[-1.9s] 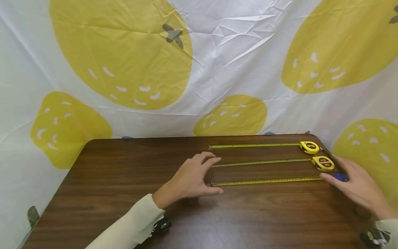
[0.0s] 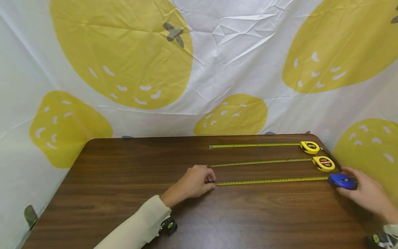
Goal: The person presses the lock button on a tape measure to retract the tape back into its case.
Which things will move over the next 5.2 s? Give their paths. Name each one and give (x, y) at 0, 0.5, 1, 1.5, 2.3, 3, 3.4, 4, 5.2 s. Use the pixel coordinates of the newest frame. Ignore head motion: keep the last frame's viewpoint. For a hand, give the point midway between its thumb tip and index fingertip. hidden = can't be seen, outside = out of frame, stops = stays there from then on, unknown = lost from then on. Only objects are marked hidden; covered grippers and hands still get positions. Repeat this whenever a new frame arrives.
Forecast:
blue tape measure: (343, 181) (341, 181) (334, 182) (322, 181) (298, 177) (283, 175) (277, 175) (272, 173) (271, 174)
left hand: (216, 180) (214, 181) (207, 180) (196, 178) (176, 175) (162, 175) (157, 174) (154, 174) (153, 173)
right hand: (335, 175) (332, 175) (326, 175) (313, 175) (289, 173) (273, 171) (267, 172) (263, 171) (261, 174)

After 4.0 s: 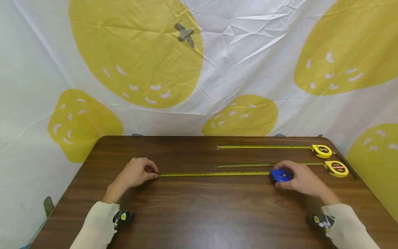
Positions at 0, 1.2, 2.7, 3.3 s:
blue tape measure: (281, 176) (279, 177) (290, 170) (294, 166)
left hand: (162, 171) (161, 171) (156, 164) (152, 161)
right hand: (271, 174) (269, 176) (277, 170) (280, 167)

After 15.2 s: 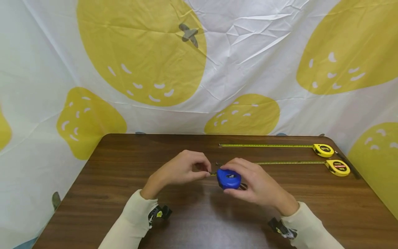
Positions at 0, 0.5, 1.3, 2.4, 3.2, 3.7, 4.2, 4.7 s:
blue tape measure: (229, 178) (228, 179) (228, 180) (228, 180) (225, 181) (224, 183) (220, 189) (219, 193)
left hand: (211, 171) (212, 172) (212, 172) (212, 172) (213, 173) (212, 174) (211, 179) (210, 182)
right hand: (222, 176) (221, 177) (221, 177) (221, 178) (219, 179) (220, 181) (218, 186) (217, 191)

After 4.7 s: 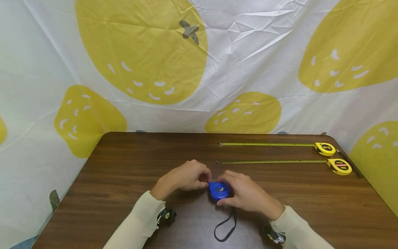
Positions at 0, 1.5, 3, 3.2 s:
left hand: (210, 180) (214, 176) (216, 160) (217, 160)
right hand: (217, 189) (219, 191) (276, 158) (286, 155)

